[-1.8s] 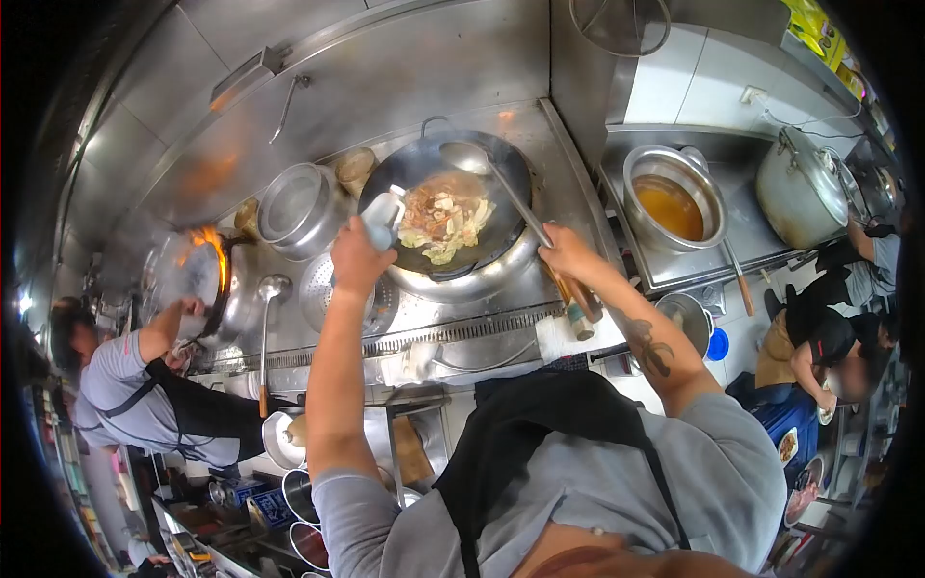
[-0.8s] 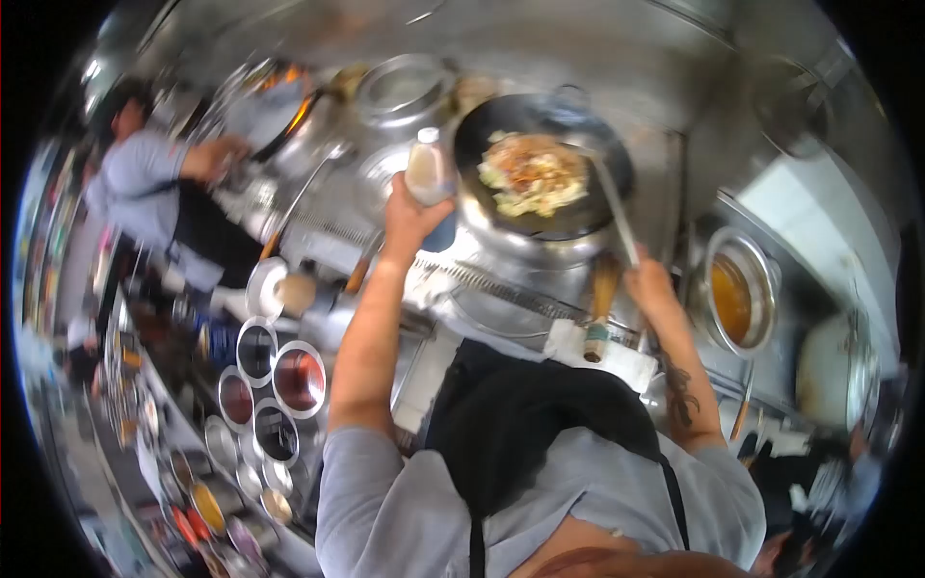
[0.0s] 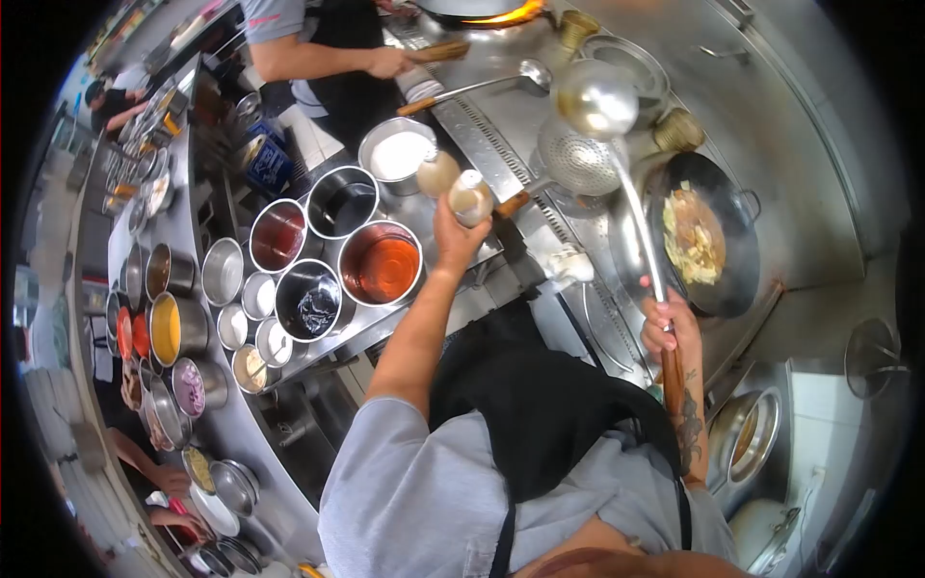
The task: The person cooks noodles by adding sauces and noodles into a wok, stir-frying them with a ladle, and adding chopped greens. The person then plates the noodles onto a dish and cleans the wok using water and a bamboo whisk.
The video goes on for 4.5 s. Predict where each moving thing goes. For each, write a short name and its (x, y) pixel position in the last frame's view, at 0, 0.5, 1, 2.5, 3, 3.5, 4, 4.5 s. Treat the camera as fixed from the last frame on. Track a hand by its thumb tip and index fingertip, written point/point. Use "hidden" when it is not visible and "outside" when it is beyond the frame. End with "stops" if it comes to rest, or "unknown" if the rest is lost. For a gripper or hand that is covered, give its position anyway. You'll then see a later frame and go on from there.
steel ladle with wooden handle: (639, 217) (410, 219) (395, 233) (441, 197) (697, 245) (736, 297) (724, 274) (739, 337)
squeeze bottle with pale top: (470, 202) (461, 221) stops
squeeze bottle with brown top: (438, 175) (438, 175) (438, 175) (438, 175) (443, 171) (444, 170) (475, 103) (592, 123)
cabbage and meat pieces: (692, 236) (692, 236) (692, 236) (692, 236) (692, 236) (692, 236) (695, 240) (725, 276)
left hand: (489, 218)/(460, 192) (473, 293)/(453, 256) (432, 317)/(421, 280) (413, 217)/(397, 198) (460, 185)/(429, 160) (461, 190)/(444, 159) (494, 116)/(459, 75) (608, 145)/(589, 86)
right hand: (661, 304)/(646, 280) (450, 270)/(438, 253) (426, 268)/(426, 265) (488, 241)/(465, 236) (691, 305)/(687, 284) (717, 328)/(718, 325) (708, 303)/(708, 301) (725, 414)/(741, 388)

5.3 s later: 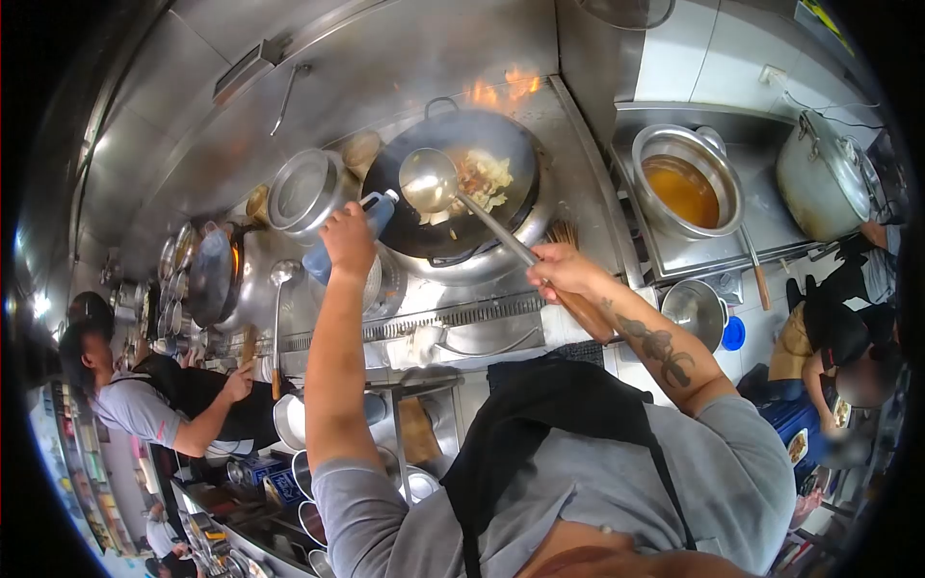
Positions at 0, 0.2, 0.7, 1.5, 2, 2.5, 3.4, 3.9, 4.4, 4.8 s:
steel ladle with wooden handle: (500, 233) (505, 223) (499, 204) (498, 210) (479, 213) (501, 199) (512, 186) (510, 182) (505, 193) (483, 216)
squeeze bottle with brown top: (351, 236) (357, 234) (363, 230) (253, 392) (305, 418) (318, 420) stops
cabbage and meat pieces: (471, 184) (471, 184) (471, 184) (428, 213) (430, 212) (436, 206) (460, 201) (429, 201) (435, 209) (417, 209)
left hand: (364, 239)/(350, 209) (364, 228)/(358, 205) (377, 234)/(360, 204) (261, 386)/(238, 390) (315, 417)/(291, 419) (322, 442)/(302, 443) (479, 251)/(475, 256) stops
right hand: (530, 274)/(526, 271) (532, 269)/(525, 265) (528, 247)/(522, 245) (550, 244)/(536, 219) (525, 249)/(522, 232) (532, 237)/(531, 227) (569, 228)/(563, 208) (526, 216)/(528, 211) (533, 233)/(535, 227) (507, 232)/(507, 236)

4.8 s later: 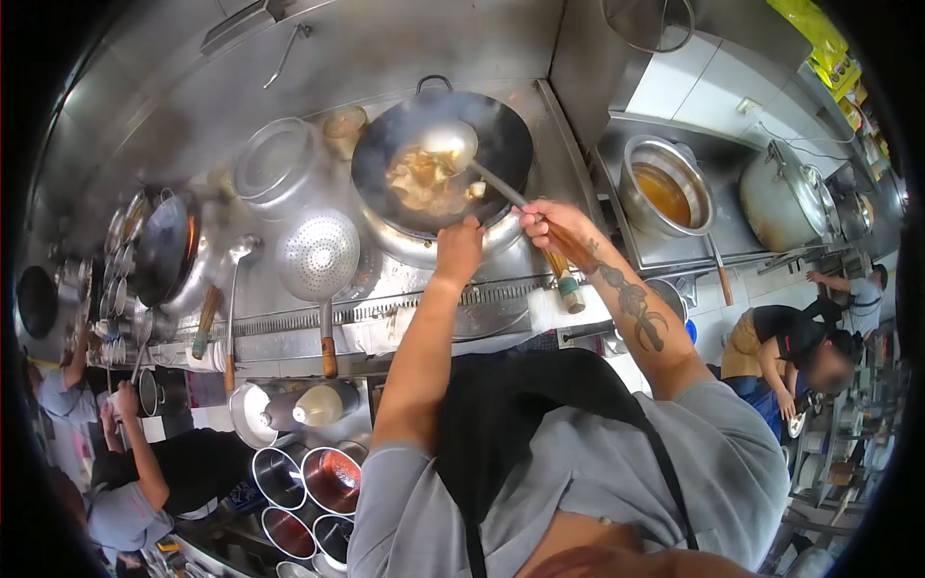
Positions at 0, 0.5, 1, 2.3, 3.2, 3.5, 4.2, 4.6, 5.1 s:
steel ladle with wooden handle: (504, 189) (495, 193) (506, 153) (515, 218) (529, 215) (514, 230) (505, 267) (528, 213) (552, 195)
small steel bowl: hidden hidden hidden hidden hidden hidden outside outside (363, 369)
thick noodles: hidden hidden hidden hidden hidden hidden outside outside (331, 358)
cabbage and meat pieces: (431, 176) (442, 169) (445, 166) (439, 159) (438, 185) stops
left hand: (484, 229)/(479, 231) (479, 230)/(472, 231) (482, 233)/(475, 234) (480, 232)/(474, 232) (484, 321)/(477, 316) (441, 549)/(431, 550) outside outside (344, 395)/(346, 391)
right hand: (527, 207)/(526, 211) (528, 235)/(518, 217) (521, 189)/(525, 181) (567, 258)/(557, 231) (546, 265)/(543, 255) (525, 267)/(525, 265) (511, 291)/(517, 294) (543, 242)/(539, 231) (573, 235)/(567, 231)

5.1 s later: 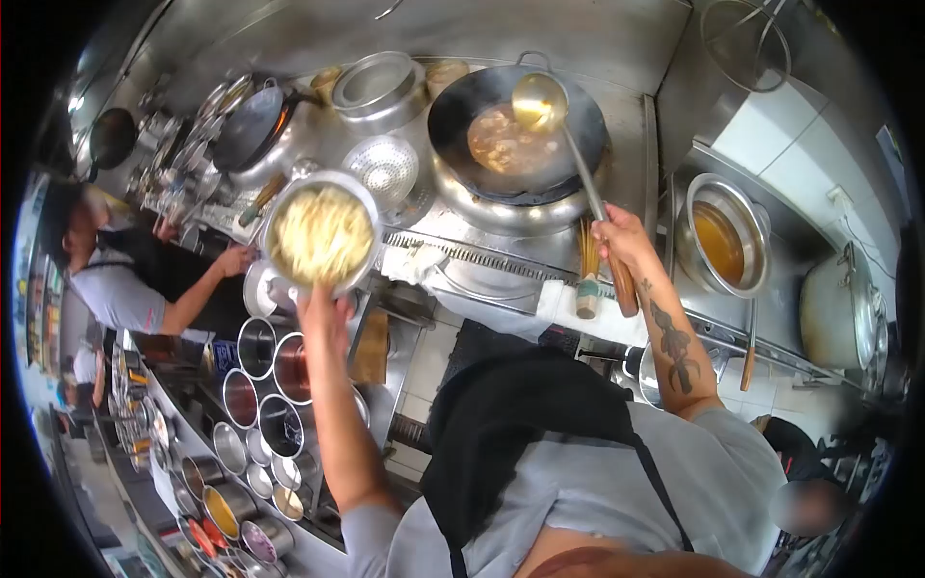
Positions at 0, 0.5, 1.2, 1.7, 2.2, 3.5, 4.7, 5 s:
steel ladle with wooden handle: (587, 181) (568, 170) (571, 148) (565, 173) (559, 158) (545, 171) (558, 199) (577, 146)
small steel bowl: (324, 233) (492, 97) (416, 90) (227, 358) (318, 571) hidden hidden hidden
thick noodles: (324, 236) (516, 101) (516, 121) (496, 145) (494, 163) (504, 147) (488, 119) (495, 125)
folded white cloth: (416, 263) (416, 263) (416, 263) (416, 263) (416, 263) (416, 263) (450, 224) (488, 198)
left hand: (322, 273)/(328, 273) (474, 109)/(457, 89) (410, 117)/(403, 108) (248, 388)/(254, 390) (334, 569)/(333, 566) (402, 374)/(390, 360) (432, 186)/(457, 202) (484, 172)/(497, 182)
right hand: (594, 227)/(591, 221) (580, 192)/(581, 194) (587, 207)/(594, 177) (593, 214)/(582, 186) (584, 199)/(577, 175) (573, 226)/(572, 195) (599, 279)/(603, 246) (588, 203)/(596, 188)

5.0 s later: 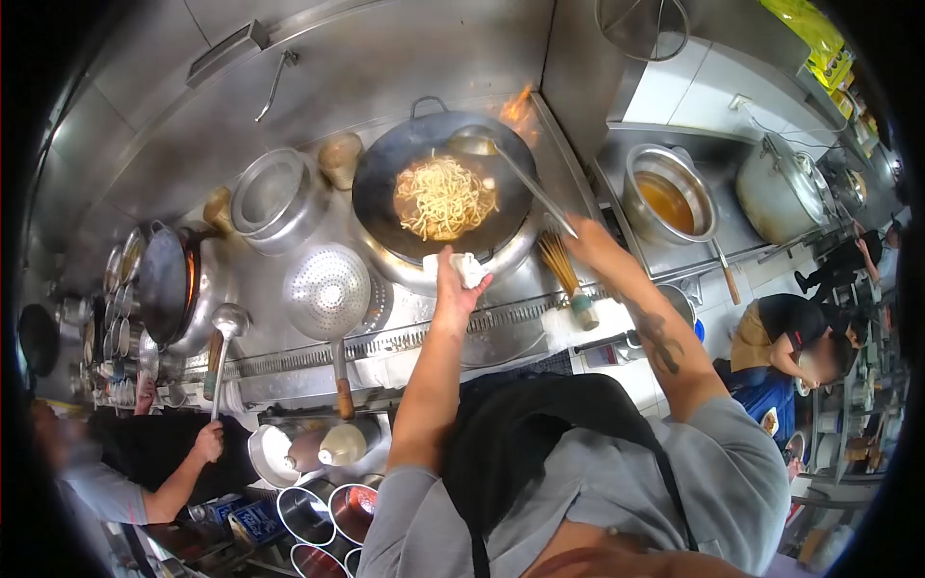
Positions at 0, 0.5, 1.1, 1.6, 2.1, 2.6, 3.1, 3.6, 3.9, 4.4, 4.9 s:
steel ladle with wooden handle: (532, 186) (487, 221) (540, 243) (539, 236) (544, 199) (529, 200) (537, 221) (539, 223) (537, 220) (537, 243) (542, 207)
black wok: (445, 188) (445, 188) (457, 206) (451, 195) (447, 195) (445, 189) (454, 213) (451, 198) (455, 202) (454, 209) (452, 200)
thick noodles: (442, 197) (446, 203) (470, 207) (465, 204) (451, 206) (447, 203) (466, 220) (465, 197) (462, 173) (468, 207) (458, 175)
folded white cloth: (455, 269) (451, 264) (469, 277) (448, 268) (448, 266) (448, 264) (467, 289) (457, 288) (453, 288) (458, 286) (449, 285)
left hand: (448, 248)/(462, 251) (459, 251)/(461, 251) (477, 262)/(482, 261) (460, 258)/(463, 256) (457, 256)/(458, 255) (456, 254)/(456, 253) (476, 271)/(481, 272) (467, 277)/(473, 277) (464, 276)/(471, 276) (472, 269)/(477, 268) (462, 273)/(466, 274)
right hand: (567, 237)/(564, 219) (537, 247)/(531, 237) (599, 270)/(590, 258) (596, 261)/(589, 250) (599, 228)/(593, 221) (567, 223)/(564, 215) (587, 250)/(584, 242) (579, 249)/(574, 241) (588, 251)/(581, 241) (597, 266)/(590, 259) (599, 235)/(592, 220)

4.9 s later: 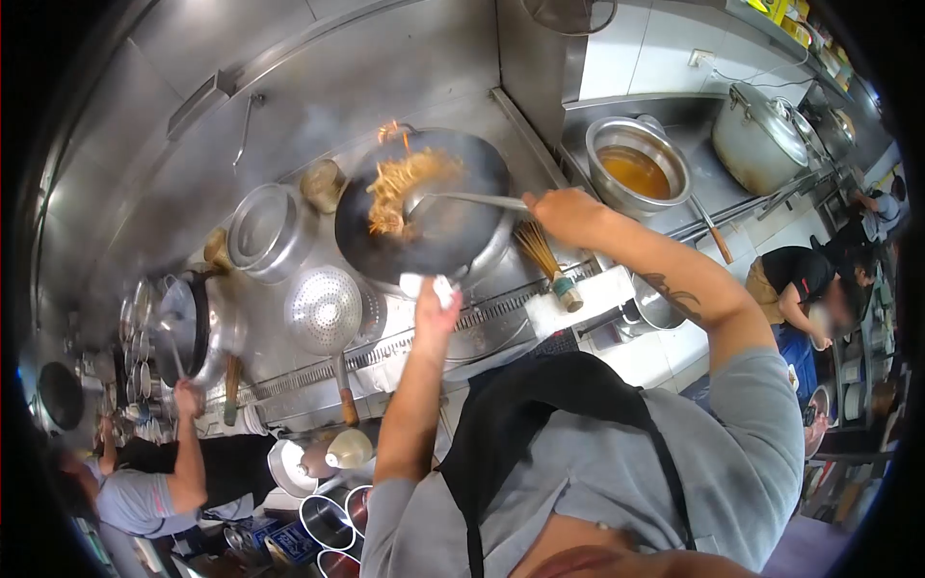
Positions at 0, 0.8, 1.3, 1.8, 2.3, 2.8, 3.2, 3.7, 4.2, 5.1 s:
steel ladle with wooden handle: (488, 199) (453, 222) (485, 243) (496, 208) (481, 196) (437, 192) (463, 209) (490, 214) (493, 235) (496, 185)
black wok: (423, 207) (409, 196) (424, 229) (427, 216) (412, 200) (408, 199) (413, 208) (428, 215) (426, 217) (413, 203)
thick noodles: (406, 185) (411, 205) (424, 212) (414, 187) (415, 203) (400, 211) (417, 217) (431, 205) (427, 213) (410, 207)
folded white cloth: (428, 288) (423, 268) (440, 288) (440, 301) (425, 267) (426, 267) (428, 272) (435, 282) (430, 287) (423, 269)
left hand: (434, 274)/(438, 274) (431, 254)/(431, 254) (444, 270)/(449, 269) (445, 287)/(448, 285) (432, 255)/(432, 254) (431, 256)/(433, 257) (434, 256)/(434, 256) (439, 265)/(443, 265) (435, 271)/(440, 269) (431, 258)/(432, 259)
right hand: (549, 216)/(541, 202) (505, 238)/(494, 221) (565, 248)/(548, 232) (553, 222)/(551, 215) (502, 219)/(507, 215) (451, 211)/(455, 212) (527, 221)/(515, 202) (544, 229)/(537, 216) (554, 245)/(538, 228) (548, 202)/(545, 192)

